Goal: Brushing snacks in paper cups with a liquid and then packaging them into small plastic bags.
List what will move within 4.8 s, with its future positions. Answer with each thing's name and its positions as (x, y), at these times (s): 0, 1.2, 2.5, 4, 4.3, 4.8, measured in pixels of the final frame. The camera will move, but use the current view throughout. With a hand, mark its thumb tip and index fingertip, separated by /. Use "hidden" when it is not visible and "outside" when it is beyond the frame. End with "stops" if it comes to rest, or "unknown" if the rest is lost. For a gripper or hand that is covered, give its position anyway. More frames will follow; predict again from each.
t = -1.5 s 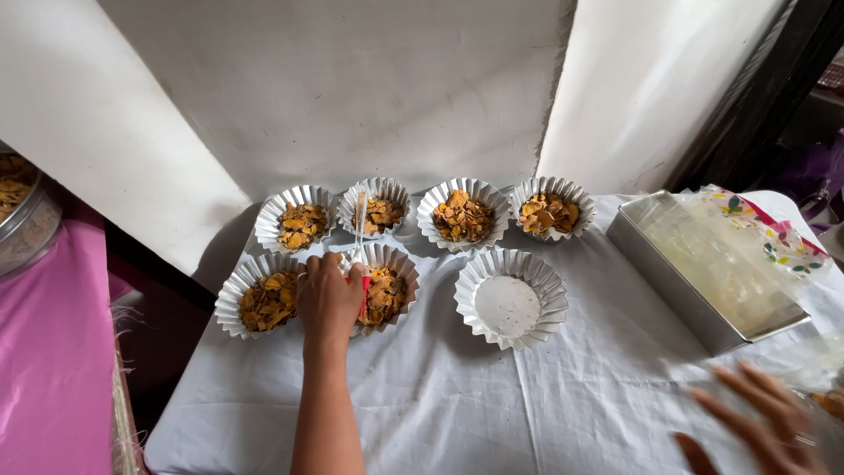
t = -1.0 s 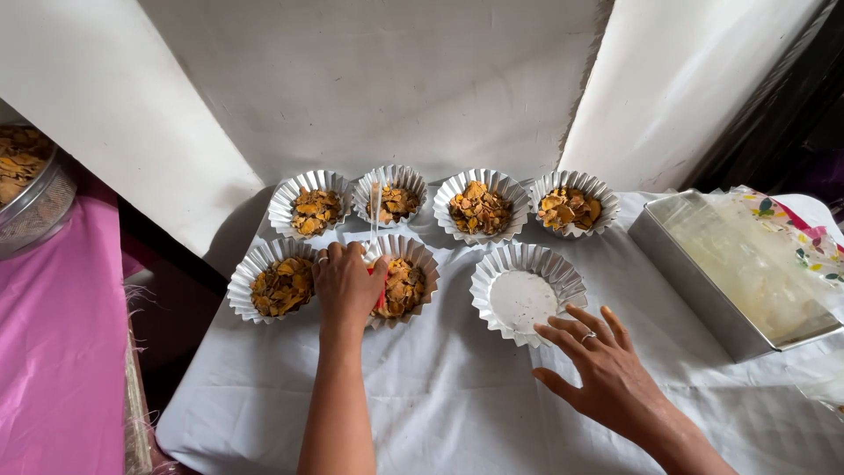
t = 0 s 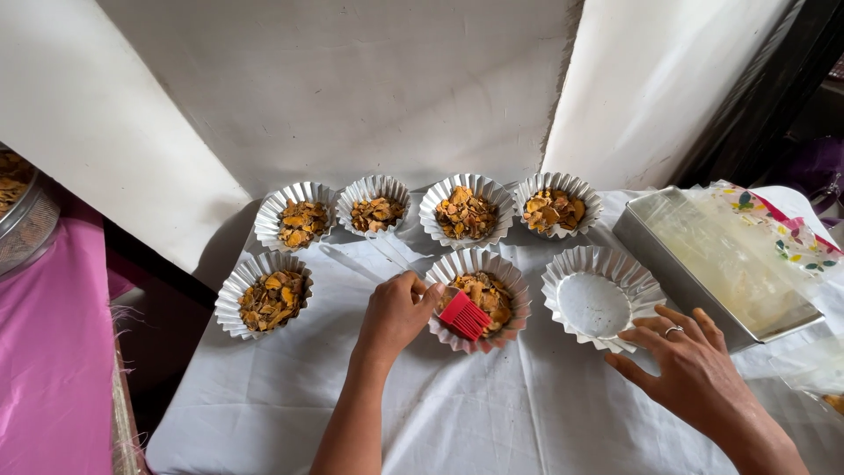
red silicone brush with clear handle: (422, 288) (449, 286) (385, 289) (413, 285) (423, 285) (421, 295)
fluted metal cup: (477, 300) (497, 293) stops
left hand: (440, 287)/(423, 302) (444, 271)/(442, 283) (416, 271)/(418, 266) (440, 265)/(444, 253) (449, 268)/(451, 256) (450, 274)/(457, 265)
right hand: (613, 363)/(620, 340) (502, 361)/(500, 320) (510, 298)/(511, 295) (502, 286)/(504, 265) (496, 303)/(498, 295) (514, 267)/(519, 270)

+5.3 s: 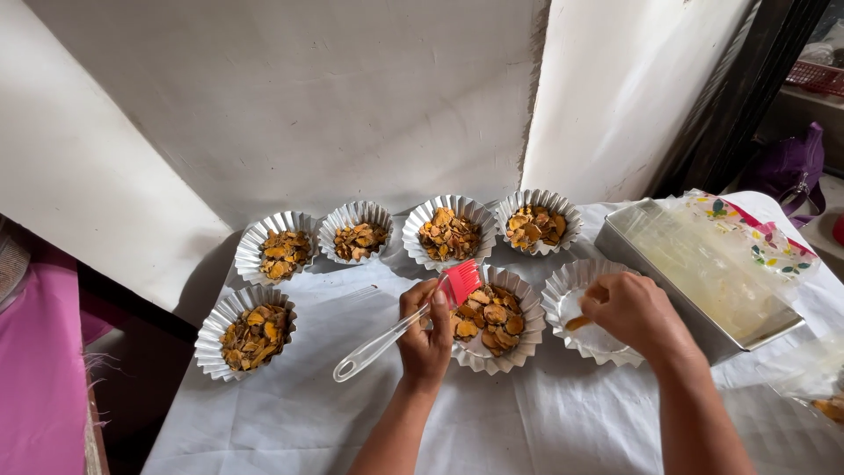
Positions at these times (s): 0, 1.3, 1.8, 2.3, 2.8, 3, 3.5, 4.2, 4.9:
red silicone brush with clear handle: (411, 318) (437, 339) (421, 319) (422, 318) (419, 317) (412, 321) (425, 335) (416, 319) (430, 320)
long orange snack slice: (578, 322) hidden (593, 331) stops
orange snack slice: hidden (510, 287) (583, 303) (595, 301) stops
orange snack slice: hidden hidden hidden hidden hidden (509, 303) (512, 283) (579, 305) (579, 305)
left hand: (441, 297)/(435, 282) (467, 319)/(466, 300) (452, 297)/(451, 285) (453, 299)/(451, 282) (449, 297)/(447, 282) (442, 300)/(443, 284) (456, 316)/(459, 302) (445, 298)/(448, 284) (458, 304)/(465, 297)
right hand: (585, 303)/(592, 309) (512, 285)/(510, 284) (581, 293)/(587, 295) (502, 344)/(509, 334) (507, 338)/(499, 314) (508, 311)/(506, 295) (510, 294)/(524, 278) (491, 344)/(503, 339) (515, 296)/(515, 303)

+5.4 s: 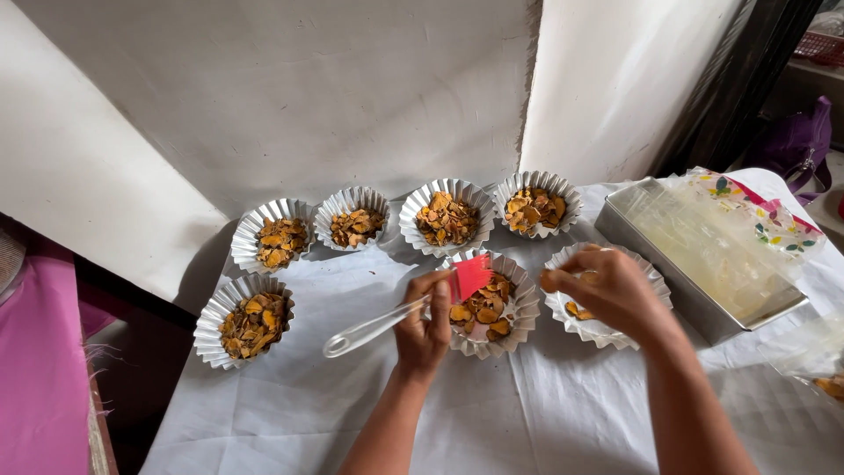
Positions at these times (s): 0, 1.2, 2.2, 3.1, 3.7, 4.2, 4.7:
red silicone brush with clear handle: (411, 306) (390, 286) (409, 308) (414, 312) (445, 332) (404, 312) (405, 310)
orange snack slice: hidden hidden hidden (498, 282) (507, 283) (566, 275) hidden
left hand: (441, 287)/(450, 275) (412, 272)/(409, 255) (439, 286)/(437, 272) (451, 290)/(445, 286) (477, 301)/(476, 294) (434, 283)/(431, 273) (435, 281)/(430, 273)
right hand: (537, 283)/(550, 287) (503, 328)/(501, 316) (564, 283)/(586, 298) (508, 289)/(505, 283) (504, 284)/(503, 276) (565, 276)/(570, 268) (488, 304)/(488, 296)

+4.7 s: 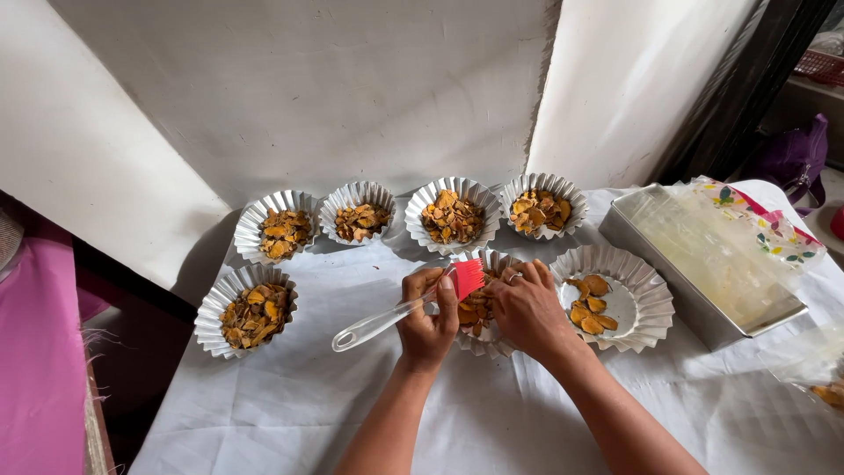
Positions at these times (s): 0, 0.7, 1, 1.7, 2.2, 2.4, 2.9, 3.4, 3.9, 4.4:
red silicone brush with clear handle: (413, 305) (441, 327) (422, 306) (420, 307) (428, 326) (469, 333) (430, 309) (431, 302) (429, 311) (415, 306)
orange snack slice: hidden (500, 280) (569, 283) hidden hidden hidden hidden hidden hidden hidden
orange snack slice: hidden hidden hidden hidden (516, 274) (520, 279) (570, 299) hidden hidden hidden
orange snack slice: hidden hidden hidden hidden hidden hidden hidden hidden (516, 274) (559, 269)
left hand: (444, 277)/(439, 269) (475, 298)/(473, 292) (455, 284)/(453, 277) (446, 285)/(443, 263) (455, 294)/(455, 280) (499, 308)/(500, 295) (457, 284)/(456, 272) (456, 280)/(455, 267) (458, 290)/(464, 282) (443, 282)/(443, 269)
right hand: (492, 303)/(492, 295) (500, 289)/(492, 279) (581, 295)/(576, 291) (488, 300)/(490, 303) (510, 275)/(513, 275) (514, 273)/(516, 271) (572, 281)/(590, 272) (501, 321)/(510, 319) (518, 277)/(512, 288) (559, 276)/(565, 279)

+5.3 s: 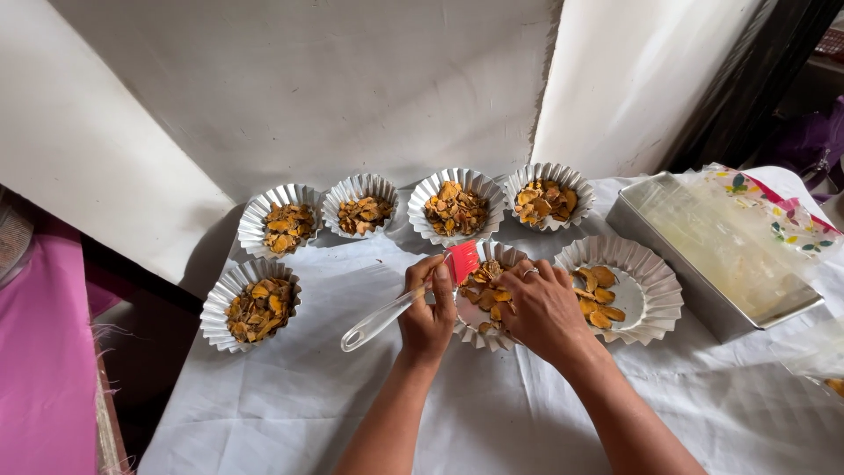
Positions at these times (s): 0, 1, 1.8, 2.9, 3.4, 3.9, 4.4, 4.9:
red silicone brush with clear handle: (414, 294) (417, 312) (398, 280) (426, 321) (432, 305) (426, 300) (423, 307) (425, 318)
orange snack slice: hidden hidden hidden (507, 268) (579, 284) hidden hidden hidden
orange snack slice: hidden hidden hidden hidden hidden hidden (496, 303) (509, 271)
left hand: (441, 270)/(441, 258) (447, 283)/(448, 273) (440, 262)/(405, 238) (460, 287)/(458, 275) (461, 280)/(457, 265) (457, 272)/(451, 259) (461, 279)/(454, 268) (463, 287)/(461, 279)
right hand: (503, 311)/(505, 294) (517, 270)/(516, 271) (542, 293)/(546, 288) (516, 272)/(513, 264) (592, 287)/(590, 290) (488, 309)/(491, 289) (499, 305)/(500, 299) (518, 275)/(514, 266)

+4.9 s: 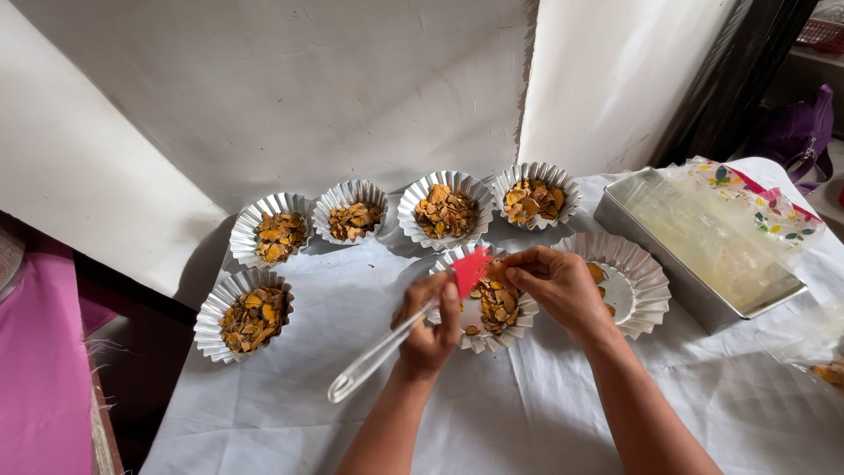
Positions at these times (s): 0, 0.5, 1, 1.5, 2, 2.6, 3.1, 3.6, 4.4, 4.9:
red silicone brush with clear handle: (415, 321) (427, 308) (424, 306) (423, 310) (437, 330) (422, 307) (424, 306) (415, 319) (423, 319) (422, 305)
orange snack slice: (497, 270) (570, 271) hidden hidden hidden hidden hidden hidden hidden hidden
orange snack slice: hidden hidden hidden hidden (502, 279) (557, 281) hidden hidden hidden hidden
orange snack slice: hidden hidden hidden hidden hidden hidden hidden (496, 273) (502, 260) (574, 281)
left hand: (451, 288)/(449, 280) (461, 280)/(456, 270) (457, 279)/(450, 267) (460, 283)/(454, 271) (477, 297)/(470, 287) (453, 276)/(447, 265) (457, 276)/(449, 263) (455, 285)/(445, 272) (466, 294)/(457, 282) (458, 280)/(451, 270)
right hand: (506, 274)/(502, 266) (577, 268)/(575, 263) (513, 299)/(516, 279) (507, 291)/(509, 290) (505, 280)/(504, 281) (554, 279)/(574, 279) (504, 307)/(514, 300) (498, 282)/(503, 282) (499, 267)/(503, 273) (578, 282)/(579, 288)

